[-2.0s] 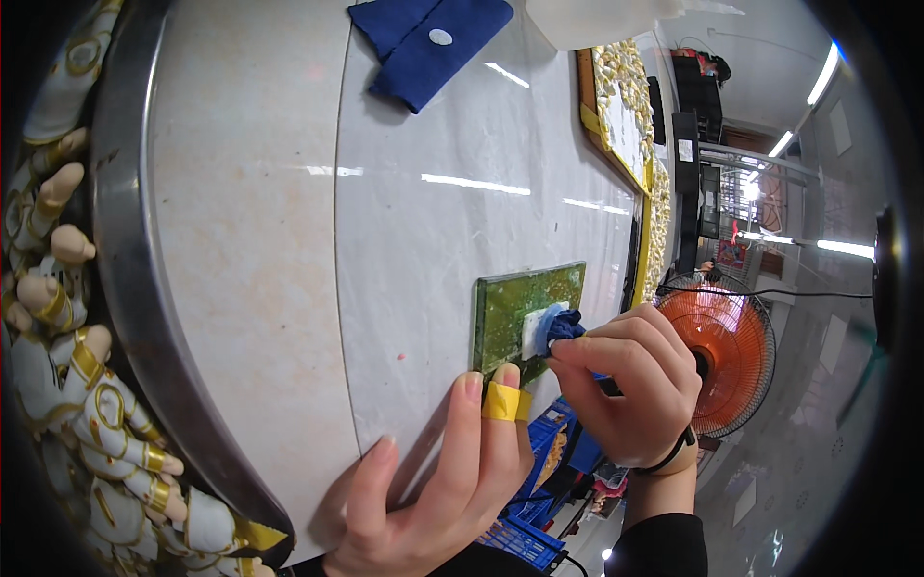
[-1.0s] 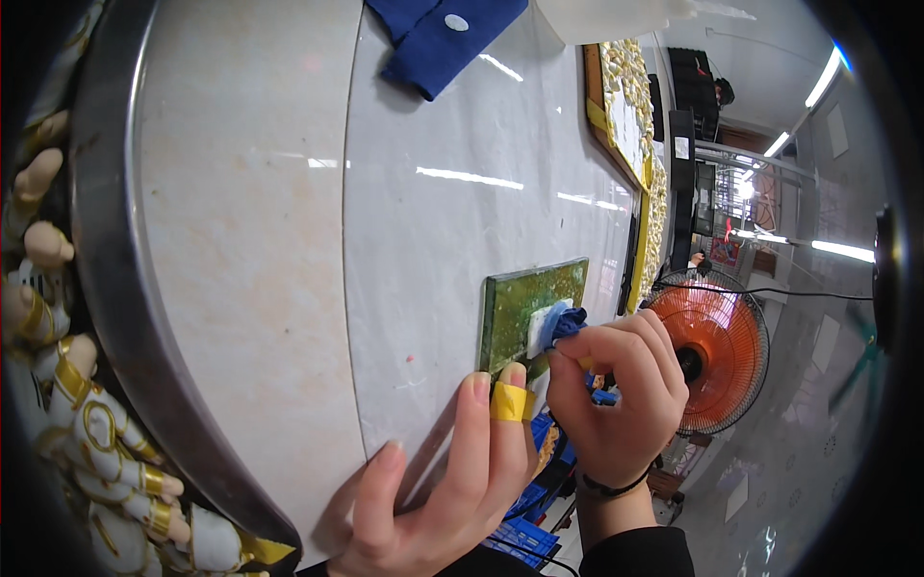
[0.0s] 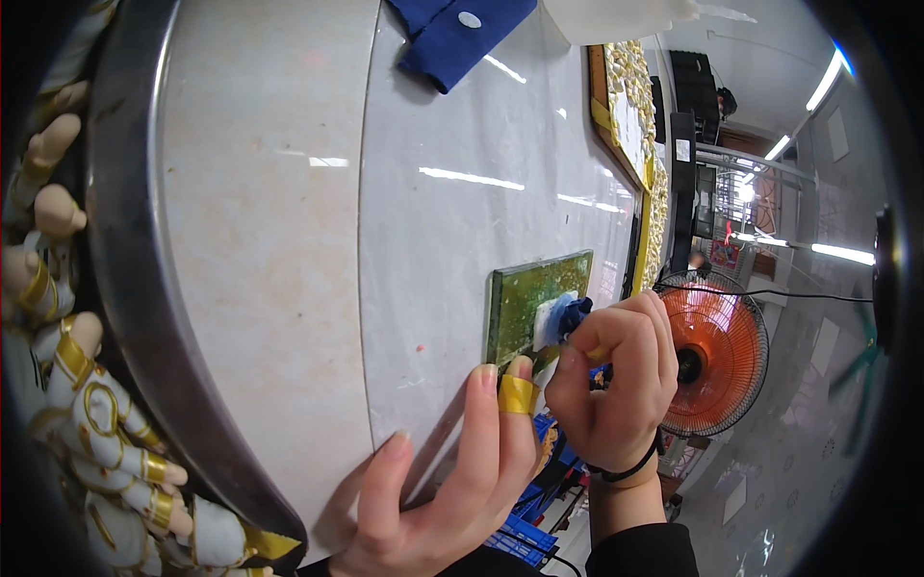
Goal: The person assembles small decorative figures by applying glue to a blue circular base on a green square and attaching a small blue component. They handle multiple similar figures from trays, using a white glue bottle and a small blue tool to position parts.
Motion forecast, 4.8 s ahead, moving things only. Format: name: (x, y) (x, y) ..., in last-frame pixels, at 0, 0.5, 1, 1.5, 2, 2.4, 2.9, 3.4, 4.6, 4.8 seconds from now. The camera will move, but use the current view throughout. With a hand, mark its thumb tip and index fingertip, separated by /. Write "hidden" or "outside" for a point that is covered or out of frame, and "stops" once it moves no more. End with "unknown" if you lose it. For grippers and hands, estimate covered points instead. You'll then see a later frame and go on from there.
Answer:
crumpled dark blue cloth scrap: (576, 314) (577, 311) (589, 304) (569, 320) (568, 317) (556, 326) (553, 325) (555, 327) (537, 312) (616, 265)
green glass plate with round blue mold: (539, 309) (538, 309) (532, 309) (529, 311) (523, 312) (520, 311) (516, 310) (511, 306) (515, 306) (520, 307)
left hand: (525, 415)/(512, 388) (526, 416)/(516, 396) (512, 424)/(509, 404) (505, 423)/(505, 395) (495, 422)/(494, 404) (490, 424)/(489, 406) (444, 429)/(440, 409) (435, 427)/(422, 426) (490, 428)/(495, 409) (446, 425)/(452, 405)
right hand: (561, 346)/(578, 338) (572, 346)/(588, 334) (592, 335)/(611, 323) (569, 373)/(575, 352) (576, 347)/(594, 332) (554, 362)/(579, 338) (553, 355)/(576, 329) (542, 334)/(569, 326) (562, 353)/(564, 317) (606, 296)/(633, 271)

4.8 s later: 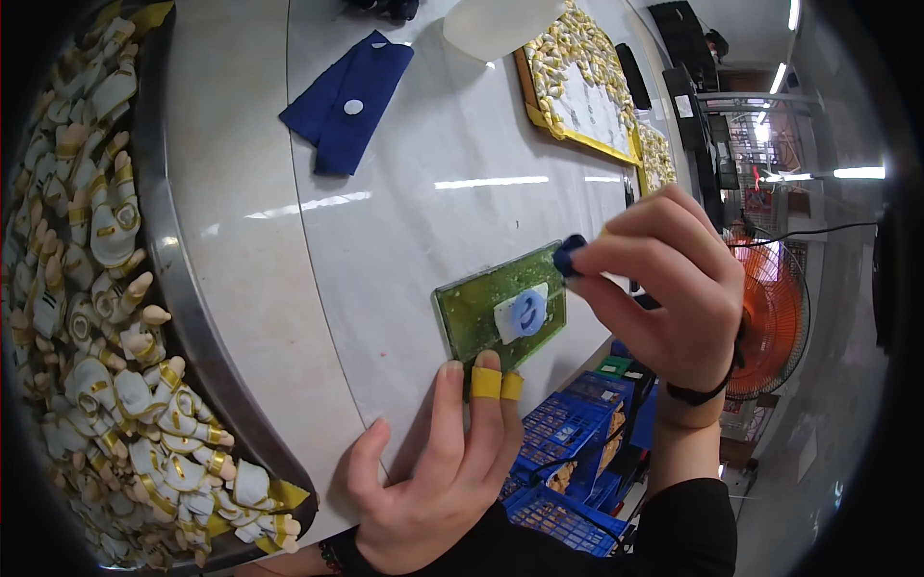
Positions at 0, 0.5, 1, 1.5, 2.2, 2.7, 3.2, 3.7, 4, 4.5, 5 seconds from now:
crumpled dark blue cloth scrap: (569, 257) (525, 288) (568, 328) (523, 313) (543, 320) (554, 348) (534, 331) (588, 316) (579, 322) (550, 312) (559, 326)
green glass plate with round blue mold: (501, 309) (494, 309) (496, 311) (489, 309) (490, 312) (498, 315) (494, 313) (492, 321) (473, 326) (418, 332) (419, 323)
left hand: (448, 419)/(453, 401) (470, 422)/(472, 405) (451, 415)/(452, 401) (477, 417)/(475, 410) (474, 421)/(474, 404) (478, 423)/(478, 409) (481, 422)/(480, 407) (488, 424)/(500, 391) (486, 437)/(487, 388) (450, 454)/(419, 406) (452, 450)/(427, 400)
right hand: (571, 286)/(580, 260) (548, 328)/(549, 301) (580, 327)/(586, 304) (543, 330)/(543, 311) (559, 349)/(569, 319) (582, 391)/(572, 364) (561, 382)/(554, 362) (599, 323)/(606, 309) (597, 316)/(595, 305) (559, 347)/(575, 321) (562, 336)/(589, 324)

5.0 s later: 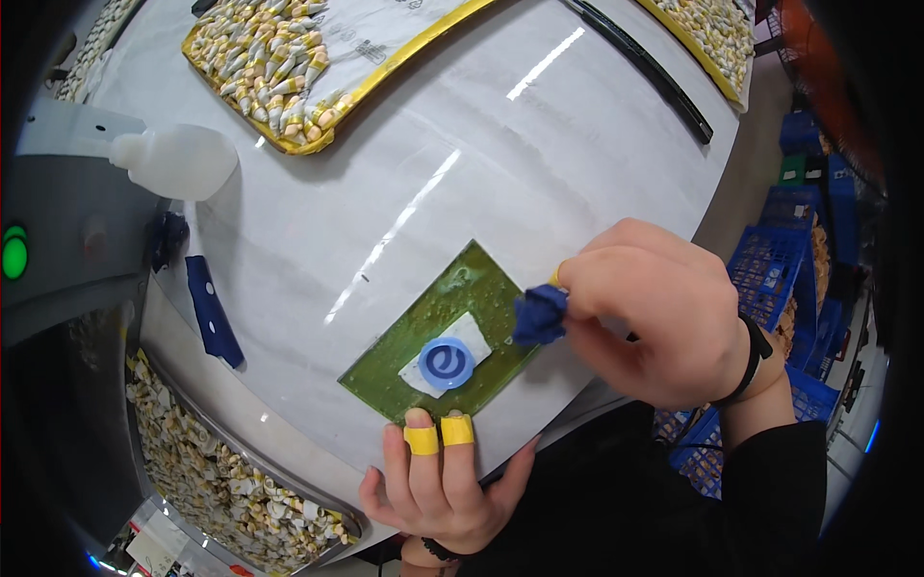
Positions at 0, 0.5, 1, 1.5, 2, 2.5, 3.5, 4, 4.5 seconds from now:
crumpled dark blue cloth scrap: (539, 316) (504, 368) (480, 385) (476, 394) (461, 385) (445, 411) (494, 417) (445, 408) (449, 388)
green glass plate with round blue mold: (440, 340) (467, 320) (462, 325) (470, 325) (473, 325) (474, 316) stops
left hand: (527, 439)/(451, 420) (531, 428)/(475, 405) (527, 429)/(474, 414) (534, 430)/(478, 416) (528, 434)/(487, 425) (527, 432)/(488, 436) (522, 428)/(483, 429) (525, 428)/(485, 432) (528, 428)/(485, 424)
right hand: (575, 306)/(569, 308) (563, 366)/(537, 367) (517, 391)/(509, 388) (525, 389)/(479, 389) (519, 421)/(486, 397) (487, 437)/(492, 440) (518, 431)/(542, 456) (475, 418)/(516, 458) (480, 409)/(493, 421)

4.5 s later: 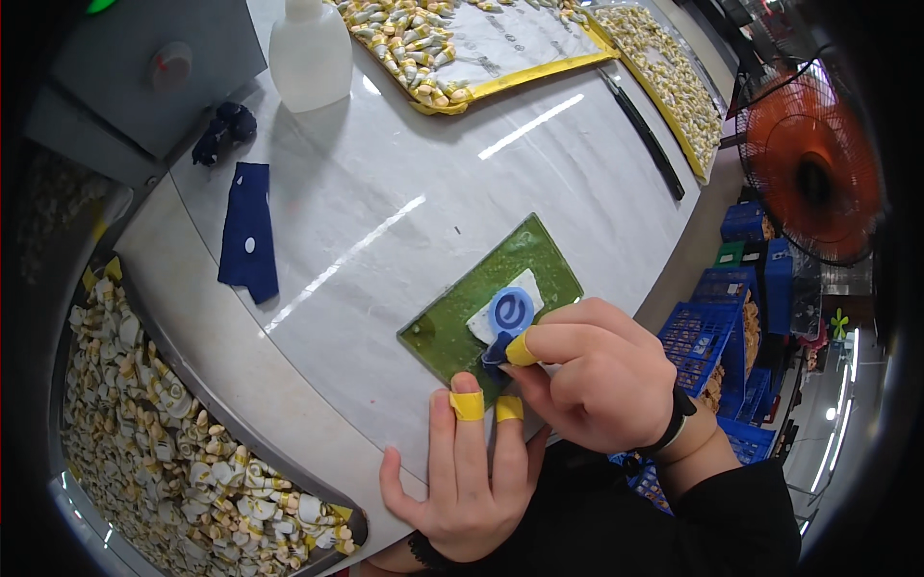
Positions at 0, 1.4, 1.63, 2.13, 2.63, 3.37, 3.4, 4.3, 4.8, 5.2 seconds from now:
crumpled dark blue cloth scrap: (498, 353) (534, 368) (554, 375) (571, 373) (572, 336) (577, 343) (579, 342) (593, 332) stops
green glass plate with round blue mold: (491, 307) (509, 315) (518, 326) (529, 331) (529, 331) (532, 328) (533, 328) (542, 329) (547, 327) (548, 324)
left hand: (537, 415)/(501, 409) (503, 417)/(442, 359) (531, 416)/(455, 382) (558, 408)/(470, 384) (561, 409)/(480, 386) (566, 404)/(513, 402) (565, 405)/(513, 401) (566, 406)/(527, 400) stops
right hand: (521, 377)/(547, 377) (553, 389)/(567, 357) (587, 360)/(609, 346) (584, 383)/(600, 363) (571, 376)/(577, 356) (593, 392)/(572, 364) (595, 391)/(573, 363) (590, 363)/(589, 348) stops

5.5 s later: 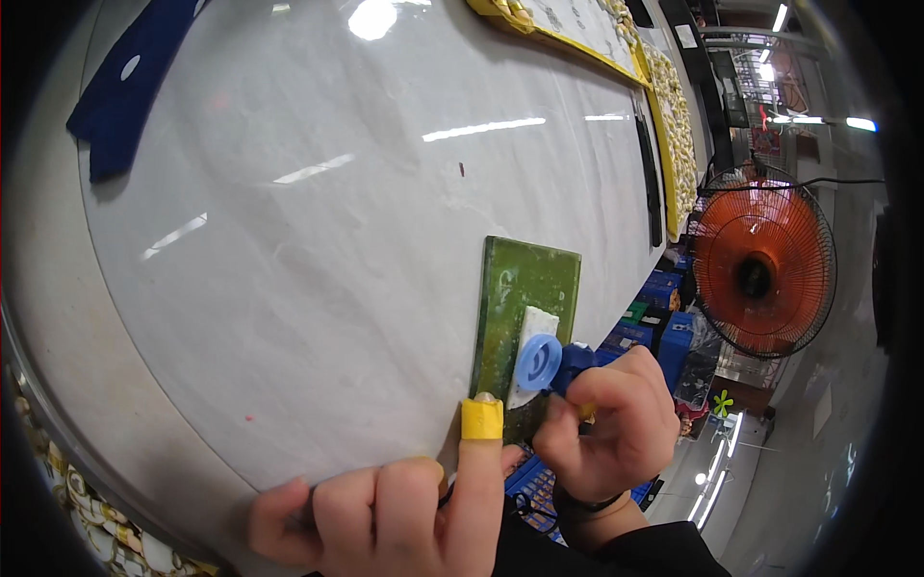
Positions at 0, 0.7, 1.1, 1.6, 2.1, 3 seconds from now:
crumpled dark blue cloth scrap: (576, 365) (568, 377) (567, 377) (567, 388) (566, 378) (567, 370)
left hand: (526, 456)/(471, 434) (533, 442)/(482, 432) (535, 440)/(481, 436) (526, 438)/(469, 436) (525, 439)/(475, 435) (535, 442)/(474, 435)
right hand: (549, 397)/(568, 391) (541, 422)/(546, 393) (540, 418)/(543, 388) (574, 437)/(594, 438) (526, 417)/(541, 397) (545, 398)/(547, 389)

